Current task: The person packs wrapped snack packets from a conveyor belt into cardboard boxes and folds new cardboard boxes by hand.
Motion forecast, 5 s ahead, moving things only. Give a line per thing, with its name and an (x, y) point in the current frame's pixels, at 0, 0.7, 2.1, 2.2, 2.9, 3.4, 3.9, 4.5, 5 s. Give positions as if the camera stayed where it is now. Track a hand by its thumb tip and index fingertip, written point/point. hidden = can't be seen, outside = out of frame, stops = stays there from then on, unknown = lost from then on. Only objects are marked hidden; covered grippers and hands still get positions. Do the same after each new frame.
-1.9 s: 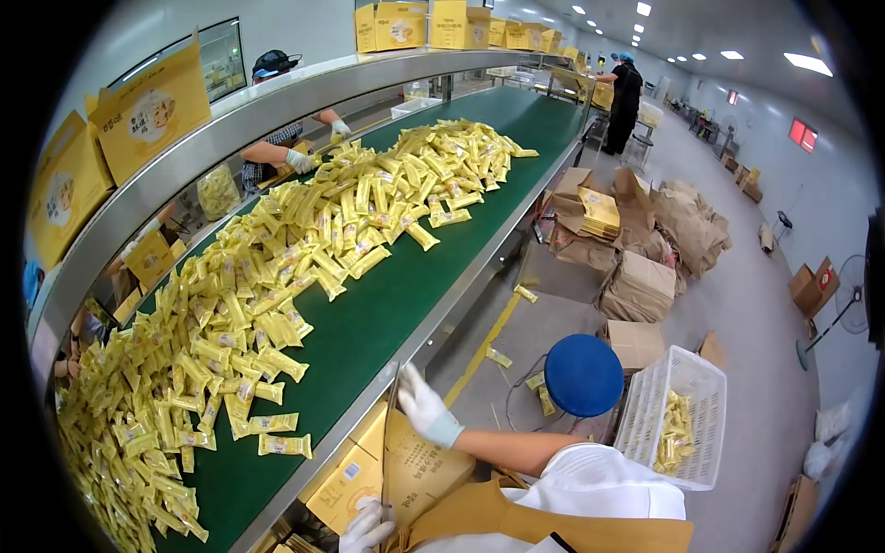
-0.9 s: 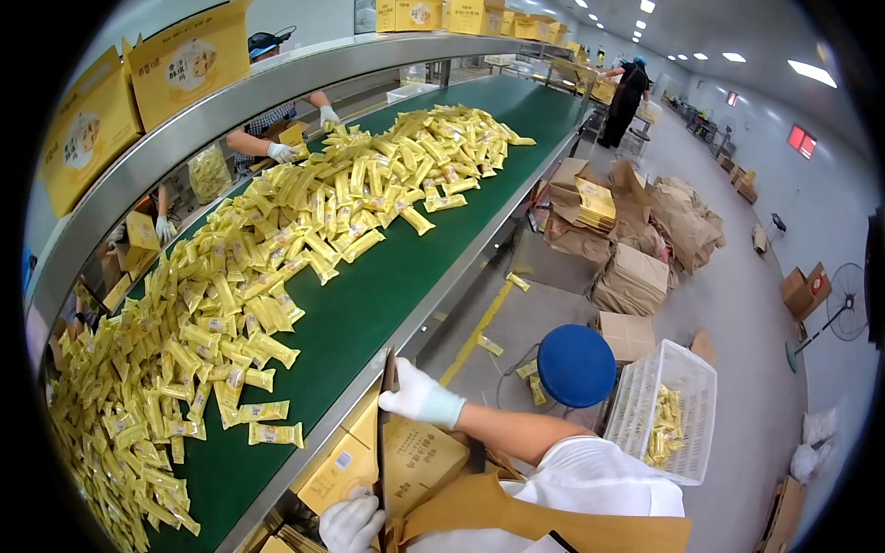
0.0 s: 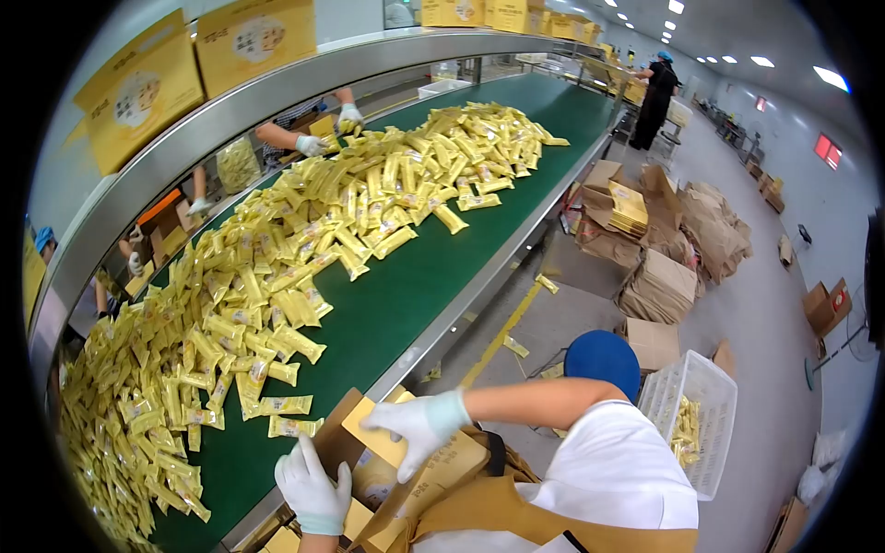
yellow cardboard snack box: (387, 467) (372, 456) (380, 480) (375, 476) (383, 470) stops
bunch of yellow snack packets: hidden hidden hidden hidden (277, 412) (277, 412) (301, 434) (295, 437) (288, 431)
left hand: (341, 468)/(308, 436) (349, 491)/(288, 431) (344, 487)/(332, 491) (336, 490)/(328, 485) (237, 405)/(213, 390) (271, 362)/(256, 349) (308, 459)/(297, 427) (307, 459)/(295, 437) (280, 445)/(280, 426)
right hand: (407, 482)/(368, 426) (413, 379)/(411, 369) (396, 462)/(364, 423) (399, 455)/(372, 414) (316, 314)/(308, 292) (285, 337)/(285, 313) (336, 366)/(330, 337) (313, 356)/(323, 333) (321, 354)/(326, 334)

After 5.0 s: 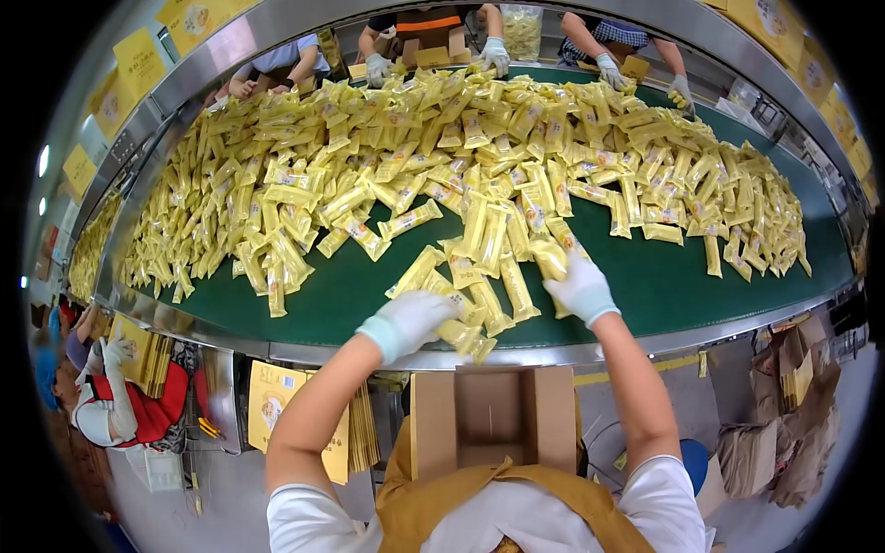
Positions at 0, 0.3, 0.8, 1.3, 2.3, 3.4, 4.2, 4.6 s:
bunch of yellow snack packets: (460, 332) (458, 344) (458, 309) (447, 322) (419, 310) (502, 408) (494, 412) (499, 418)
bunch of yellow snack packets: (553, 265) (515, 274) (529, 282) (552, 295) (556, 292) hidden hidden hidden
left hand: (435, 334)/(454, 319) (443, 352)/(456, 335) (439, 310)/(454, 293) (449, 348)/(450, 291) (444, 330)/(411, 270) (503, 407)/(519, 375) (502, 393)/(514, 369) (495, 428)/(525, 398)
right hand: (548, 284)/(564, 269) (510, 291)/(524, 271) (547, 290)/(542, 275) (551, 330)/(570, 277) (551, 322)/(567, 261) (486, 461)/(470, 437) (518, 326)/(506, 320) (460, 239)/(476, 208)

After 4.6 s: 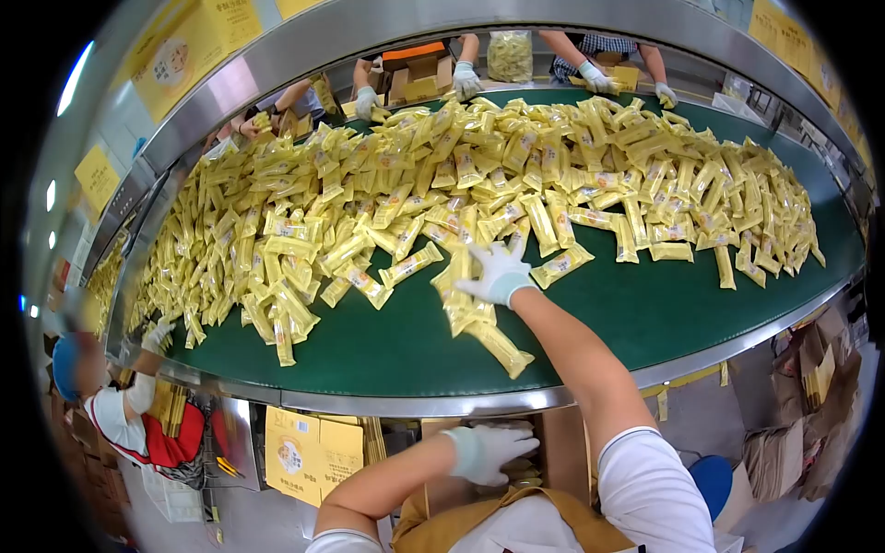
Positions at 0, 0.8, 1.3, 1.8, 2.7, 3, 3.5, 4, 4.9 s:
bunch of yellow snack packets: hidden (428, 359) (421, 298) (457, 255) (479, 281) (487, 251) (454, 312) (460, 338) (483, 307)
bunch of yellow snack packets: hidden (556, 356) (526, 383) (553, 293) (550, 331) (554, 332) (570, 345) (577, 336) (544, 305)
left hand: (502, 474)/(533, 442) (426, 376)/(435, 331) (431, 312)/(417, 306) (461, 278)/(446, 259) (489, 299)/(479, 288) (505, 273)/(479, 266) (441, 329)/(442, 299) (464, 365)/(443, 313) (487, 340)/(467, 294)
right hand: (460, 284)/(475, 249) (560, 365)/(552, 330) (541, 407)/(541, 376) (567, 311)/(570, 291) (568, 341)/(566, 329) (571, 339)/(567, 328) (573, 356)/(578, 334) (577, 368)/(598, 318) (549, 342)/(561, 296)

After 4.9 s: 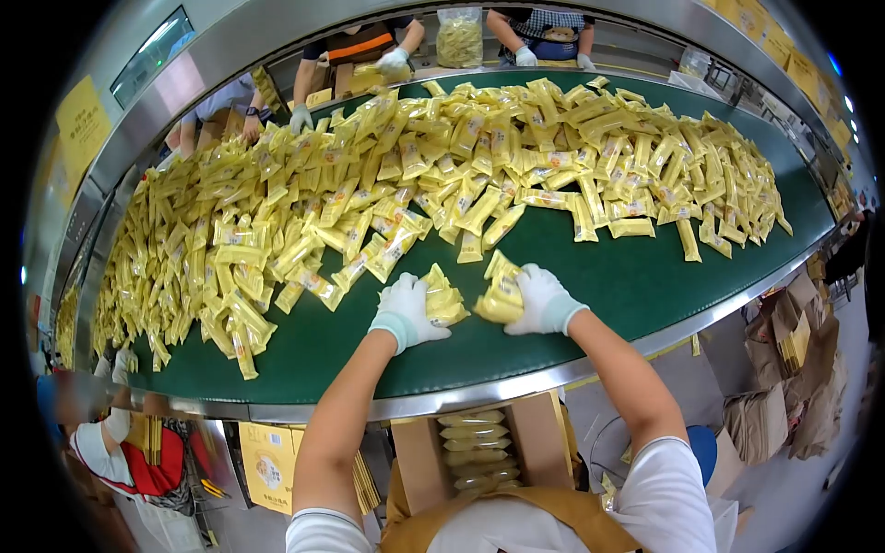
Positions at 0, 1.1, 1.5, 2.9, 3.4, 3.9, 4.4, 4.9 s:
bunch of yellow snack packets: (438, 300) (363, 358) (485, 463) (477, 451) stops
bunch of yellow snack packets: (502, 292) (498, 453) (473, 487) hidden hidden hidden hidden hidden
bunch of yellow snack packets: hidden hidden hidden hidden hidden (424, 322) (384, 357) (409, 329)
bunch of yellow snack packets: hidden hidden hidden hidden hidden hidden (534, 340) (483, 323)
left hand: (446, 334)/(421, 288) (394, 394)/(347, 331) (493, 497)/(471, 416) (344, 258)/(325, 234) (415, 261)/(404, 235) (431, 344)/(430, 310) (368, 383)/(364, 356) (432, 362)/(416, 340)
right hand: (510, 329)/(519, 282) (515, 473)/(490, 407) (482, 494)/(447, 467) (508, 235)/(518, 199) (440, 255)/(450, 225) (480, 307)/(502, 290) (546, 350)/(541, 327) (505, 331)/(494, 312)

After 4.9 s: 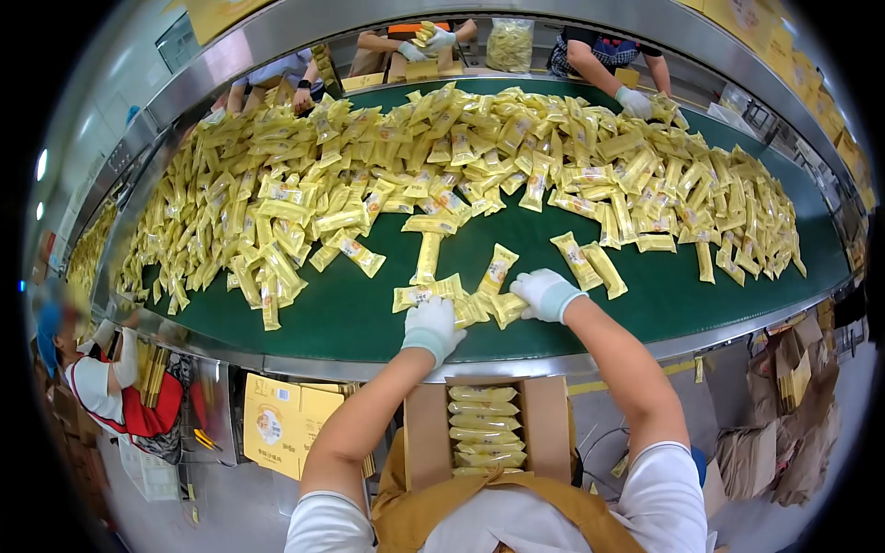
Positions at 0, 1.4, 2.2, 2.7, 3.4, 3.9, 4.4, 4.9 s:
yellow cardboard snack box: (487, 429) (487, 429) (487, 429) (487, 429) (485, 432) (507, 428) (482, 318) outside
bunch of yellow snack packets: (440, 300) (420, 332) (479, 406) (507, 426) (497, 434) (520, 420) (474, 309) hidden
bunch of yellow snack packets: (509, 306) (523, 312) (494, 451) (483, 458) hidden hidden hidden hidden
left hand: (457, 333)/(444, 312) (426, 350)/(425, 312) (471, 434)/(478, 382) (490, 443)/(509, 400) (508, 477)/(504, 417) (402, 423)/(400, 401) (395, 355)/(423, 329) outside
right hand: (528, 316)/(520, 296) (525, 339)/(526, 289) (482, 477)/(463, 430) (469, 470)/(464, 458) (498, 387)/(510, 378) (583, 388)/(584, 381) (589, 325)/(590, 322) outside

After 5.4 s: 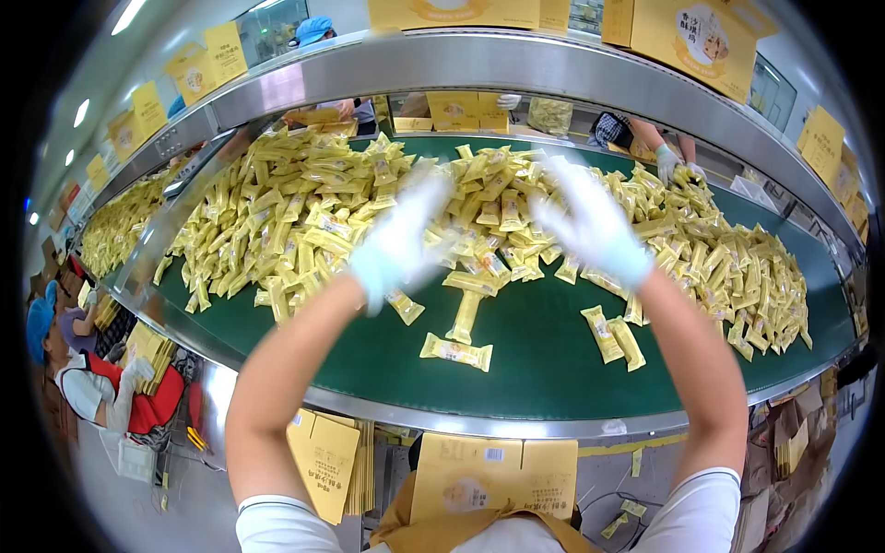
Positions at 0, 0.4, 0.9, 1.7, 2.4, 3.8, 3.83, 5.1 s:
yellow cardboard snack box: (495, 477) (495, 475) (501, 484) (553, 483) (511, 485) (524, 447) (533, 449) (494, 481)
left hand: (449, 237)/(446, 178) (449, 461)/(416, 449) (409, 465)/(422, 460) outside (476, 521)/(457, 511) (497, 494)/(481, 414) (497, 490)/(484, 417) (447, 474)/(437, 448)
right hand: (534, 209)/(540, 159) (557, 463)/(582, 450) (600, 475)/(605, 455) (617, 455)/(626, 432) (530, 519)/(552, 498) (609, 455)/(599, 449) (604, 460)/(594, 450) (555, 479)/(565, 458)

